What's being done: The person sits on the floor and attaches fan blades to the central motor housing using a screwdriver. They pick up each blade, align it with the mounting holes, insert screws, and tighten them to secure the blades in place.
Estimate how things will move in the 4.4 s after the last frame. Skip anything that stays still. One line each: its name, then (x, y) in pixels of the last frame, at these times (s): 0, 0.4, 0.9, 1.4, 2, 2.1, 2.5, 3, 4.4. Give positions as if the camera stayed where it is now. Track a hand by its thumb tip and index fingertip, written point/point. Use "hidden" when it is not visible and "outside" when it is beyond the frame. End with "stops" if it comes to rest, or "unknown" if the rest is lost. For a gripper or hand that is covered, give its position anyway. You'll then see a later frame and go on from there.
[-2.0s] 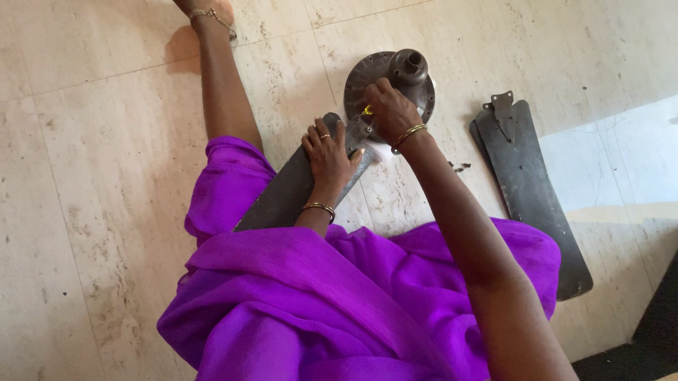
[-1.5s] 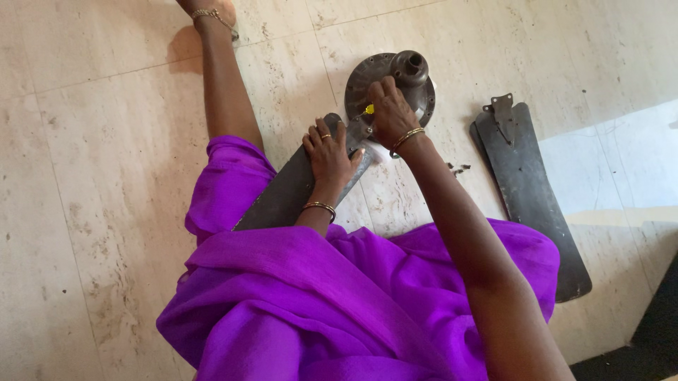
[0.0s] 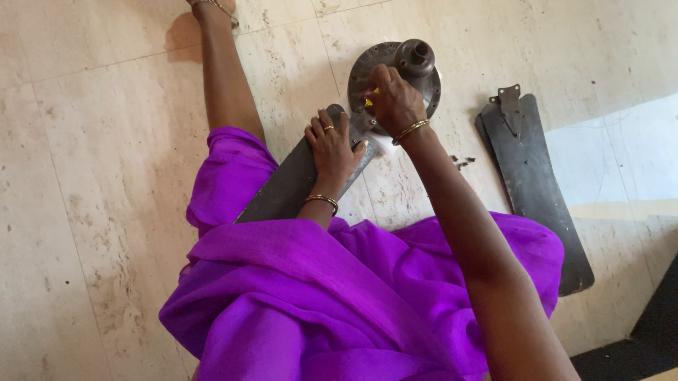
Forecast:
yellow screwdriver: (369, 102) (370, 103) (370, 104) (365, 100) (370, 111) (371, 105) (368, 111) (364, 118) (386, 127)
dark fan blade: (292, 181) (293, 180) (290, 185) (290, 182) (290, 184) (288, 179) (285, 186) (283, 189) (287, 201)
right hand: (366, 97)/(375, 83) (371, 99)/(376, 87) (372, 100)/(380, 88) (361, 99)/(371, 87) (371, 109)/(376, 102) (373, 109)/(376, 97) (371, 112)/(374, 102) (366, 123)/(360, 112) (397, 117)/(405, 113)

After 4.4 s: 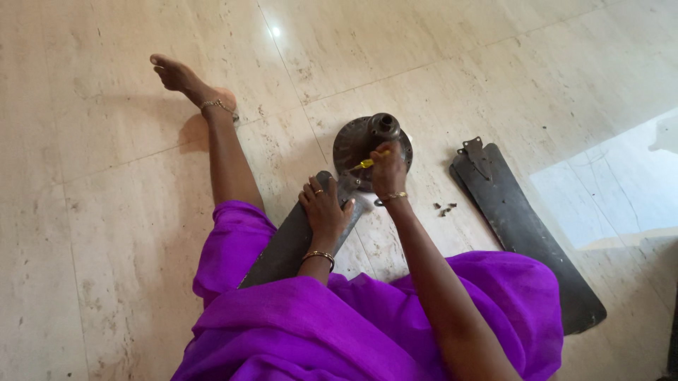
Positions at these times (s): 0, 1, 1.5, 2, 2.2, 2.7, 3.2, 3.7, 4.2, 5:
yellow screwdriver: (367, 163) (438, 222) (440, 220) (444, 172) hidden hidden hidden (457, 172) (390, 142) (349, 143)
round fan motor housing: (372, 151) (372, 151) (372, 151) (372, 151) (384, 140) (376, 138) (378, 139) (370, 135) stops
dark fan blade: (285, 242) (288, 235) (286, 235) (285, 226) (285, 226) (285, 226) (285, 226) (285, 226) (252, 258) (248, 261)
left hand: (344, 187)/(322, 161) (344, 232)/(338, 197) (347, 239)/(344, 202) (385, 204)/(368, 204) (384, 195)/(373, 201) (374, 182)/(373, 199) (378, 193)/(367, 193) (207, 248)/(191, 241) (137, 338)/(157, 331) (127, 344)/(155, 322)
right hand: (374, 153)/(381, 149) (429, 186)/(429, 187) (426, 181)/(427, 183) (425, 126)/(426, 125) (415, 122)/(419, 118) (409, 127)/(414, 125) (414, 137)/(421, 132) (454, 157)/(458, 149) (397, 140)/(397, 126) (353, 141)/(346, 135)

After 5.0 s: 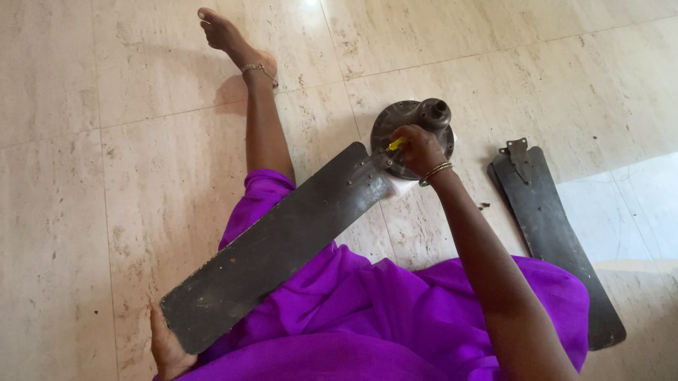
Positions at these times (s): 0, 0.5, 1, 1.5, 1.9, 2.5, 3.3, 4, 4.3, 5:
yellow screwdriver: (395, 145) (396, 143) (396, 143) (390, 145) (388, 145) (393, 139) (389, 130) (408, 127) (511, 131) (521, 151)
dark fan blade: (273, 247) (274, 248) (272, 248) (271, 248) (271, 248) (263, 213) (268, 190) (269, 199) (269, 199) (275, 208)
left hand: (151, 307)/(178, 291) (152, 307)/(178, 294) (150, 306)/(177, 294) (147, 308)/(172, 295) (146, 308)/(174, 294) (131, 240)/(144, 242) (163, 209)/(155, 215) (177, 212)/(149, 209) (274, 179)/(267, 169) (170, 330)/(160, 319)
right hand: (400, 144)/(394, 136) (402, 143)/(399, 136) (401, 142)/(400, 138) (389, 144)/(399, 143) (386, 138)/(399, 139) (395, 131)/(407, 138) (389, 135)/(396, 123) (412, 123)/(421, 115) (539, 121)/(542, 118) (515, 148)/(514, 146)

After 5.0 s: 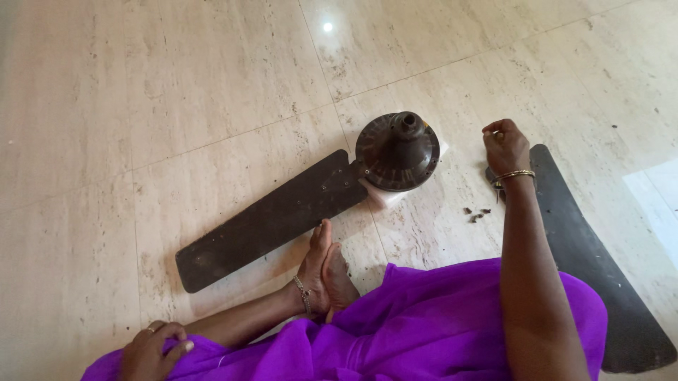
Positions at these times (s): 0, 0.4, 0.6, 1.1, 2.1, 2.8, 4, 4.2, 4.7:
yellow screwdriver: (496, 135) hidden hidden hidden (440, 196) hidden hidden hidden hidden
round fan motor housing: (397, 151) (397, 151) (397, 151) (397, 151) (389, 164) (389, 164) (387, 170) stops
dark fan blade: (271, 222) (271, 222) (271, 222) (271, 222) (260, 221) (271, 128) (269, 136) stops
white foam block: (387, 197) (387, 197) (387, 197) (387, 197) (376, 207) (355, 191) (351, 197) stops
left hand: (187, 343)/(180, 334) (197, 274)/(184, 275) (285, 287)/(271, 292) (308, 314)/(299, 316) (392, 219)/(374, 208) (359, 207)/(342, 189) (366, 228)/(359, 205) (372, 230)/(365, 206) (372, 210)/(335, 195)
right hand: (488, 133)/(488, 132) (483, 147)/(485, 146) (469, 161)/(471, 159) (451, 189)/(453, 188) (422, 153)/(426, 158) (418, 178)/(428, 190) (442, 198)/(448, 195) (436, 206)/(444, 194) (419, 188)/(436, 179)

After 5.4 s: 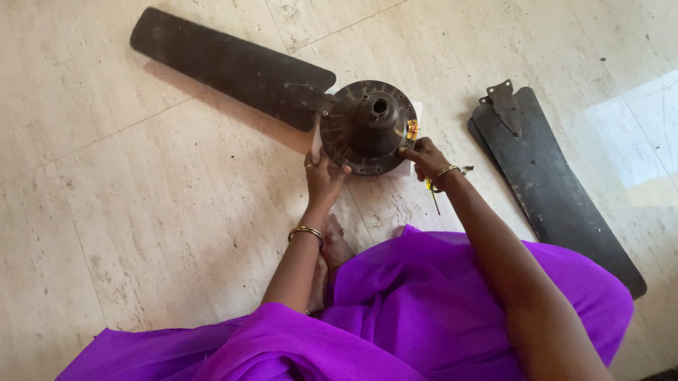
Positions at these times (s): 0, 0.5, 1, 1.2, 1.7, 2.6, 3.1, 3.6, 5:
yellow screwdriver: (430, 186) (400, 209) (414, 205) (422, 198) (442, 179) (552, 190) (615, 196) (588, 194) hidden
dark fan blade: (233, 68) (315, 31) (324, 30) (330, 34) (328, 32) (395, 16) outside stops
dark fan blade: (555, 188) (555, 188) (555, 188) (555, 188) (555, 188) (555, 188) (555, 188) (565, 194) (584, 168)
white foam block: (399, 169) (381, 177) stops
left hand: (354, 166)/(325, 144) (323, 148)/(308, 147) (329, 156)/(319, 154) (354, 169)/(339, 161) (361, 170)/(344, 156) (342, 166)/(326, 155) (369, 194)/(363, 168) (371, 200)/(373, 178) (374, 199)/(378, 182)
right hand: (400, 149)/(410, 149) (375, 165)/(386, 172) (372, 180)/(385, 190) (407, 159)/(416, 162) (412, 136)/(414, 139) (400, 163)/(409, 160) (551, 159)/(570, 157) (536, 161)/(574, 142) (592, 127)/(606, 121)

